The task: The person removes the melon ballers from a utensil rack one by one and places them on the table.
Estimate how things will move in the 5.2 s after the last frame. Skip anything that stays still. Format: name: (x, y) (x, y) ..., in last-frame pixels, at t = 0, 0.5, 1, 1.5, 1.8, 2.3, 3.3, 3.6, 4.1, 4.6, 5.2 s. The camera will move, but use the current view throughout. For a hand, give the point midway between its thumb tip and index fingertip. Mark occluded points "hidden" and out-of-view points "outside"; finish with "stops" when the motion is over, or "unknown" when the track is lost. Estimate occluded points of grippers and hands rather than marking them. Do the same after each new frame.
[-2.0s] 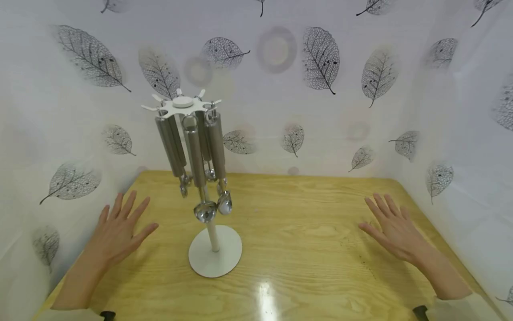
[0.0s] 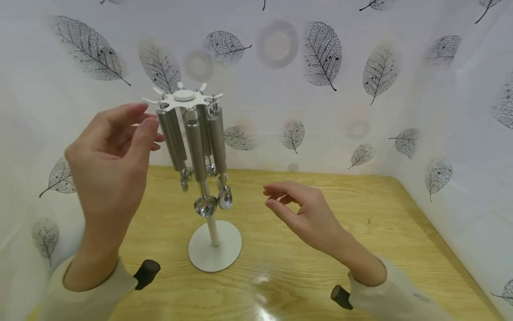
steel melon baller: (198, 163) (198, 163) (198, 163) (198, 163) (196, 163) (194, 171) (265, 151) (297, 146) (331, 152) (321, 166) (287, 193)
left hand: (150, 112) (165, 105) (167, 105) (162, 105) stops
right hand: (264, 198) (239, 191) (217, 187) (202, 182) (195, 181) (187, 184) (256, 166) (288, 158) (321, 157) (314, 171) (283, 195)

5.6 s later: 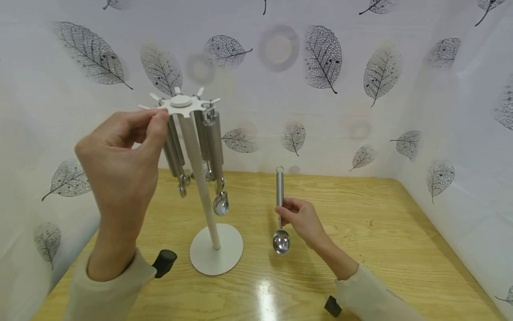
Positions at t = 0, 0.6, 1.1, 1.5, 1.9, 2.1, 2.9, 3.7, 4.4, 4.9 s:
steel melon baller: (281, 210) (271, 220) (268, 224) stops
right hand: (275, 209) (268, 217) (265, 220) (264, 223) (263, 224) (263, 224) (269, 211) (251, 189) (227, 177) (218, 173)

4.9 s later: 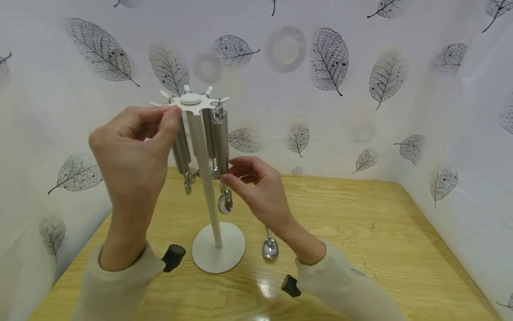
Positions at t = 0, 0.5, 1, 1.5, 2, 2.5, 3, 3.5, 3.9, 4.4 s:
steel melon baller: (223, 161) (221, 161) (237, 151) (292, 140) (318, 152) (324, 169) (306, 193) (295, 210) (293, 216) (289, 223)
right hand: (225, 172) (216, 171) (231, 162) (284, 148) (313, 155) (320, 171) (303, 192) (292, 208) (290, 213) (286, 219)

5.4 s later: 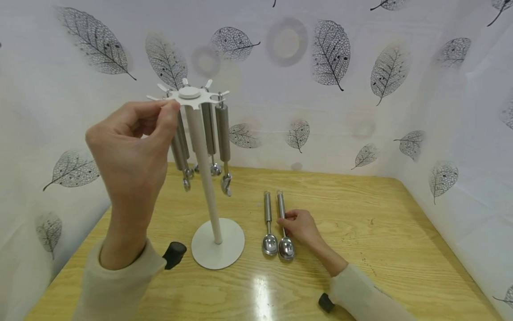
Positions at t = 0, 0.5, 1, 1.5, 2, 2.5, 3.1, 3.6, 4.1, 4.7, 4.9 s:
steel melon baller: (224, 146) (224, 146) (224, 146) (224, 146) (224, 146) (224, 146) (224, 146) (225, 147) (238, 134) (290, 128) (308, 130)
right hand: (280, 221) (280, 221) (281, 219) (285, 210) (280, 199) (265, 185) (243, 164) (223, 156) (231, 145) (282, 139) (298, 140)

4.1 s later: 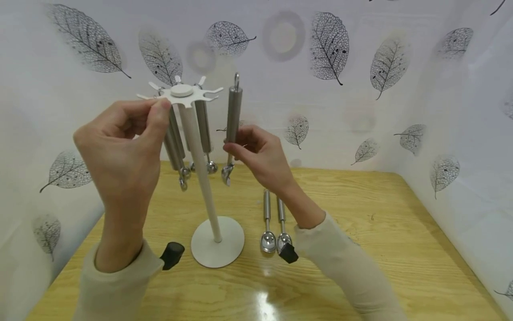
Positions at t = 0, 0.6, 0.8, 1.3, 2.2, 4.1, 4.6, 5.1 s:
steel melon baller: (232, 132) (286, 125) (305, 127) (320, 150) (313, 190) (301, 223) stops
right hand: (227, 144) (279, 137) (296, 137) (313, 155) (308, 189) (298, 218) stops

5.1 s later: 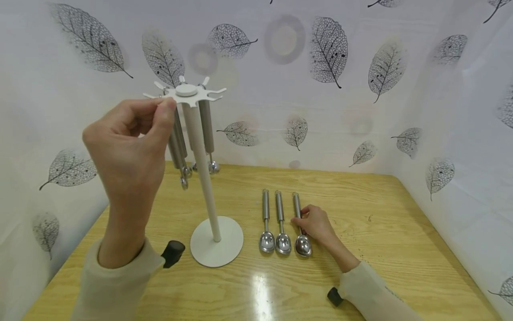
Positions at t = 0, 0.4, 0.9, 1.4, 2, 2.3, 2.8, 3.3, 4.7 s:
steel melon baller: (208, 130) (208, 130) (208, 130) (208, 130) (208, 130) (208, 130) (208, 130) (208, 130) (233, 132)
right hand: (297, 218) (298, 218) (299, 208) (286, 192) (268, 173) (255, 164) (236, 150) (225, 146) (222, 141)

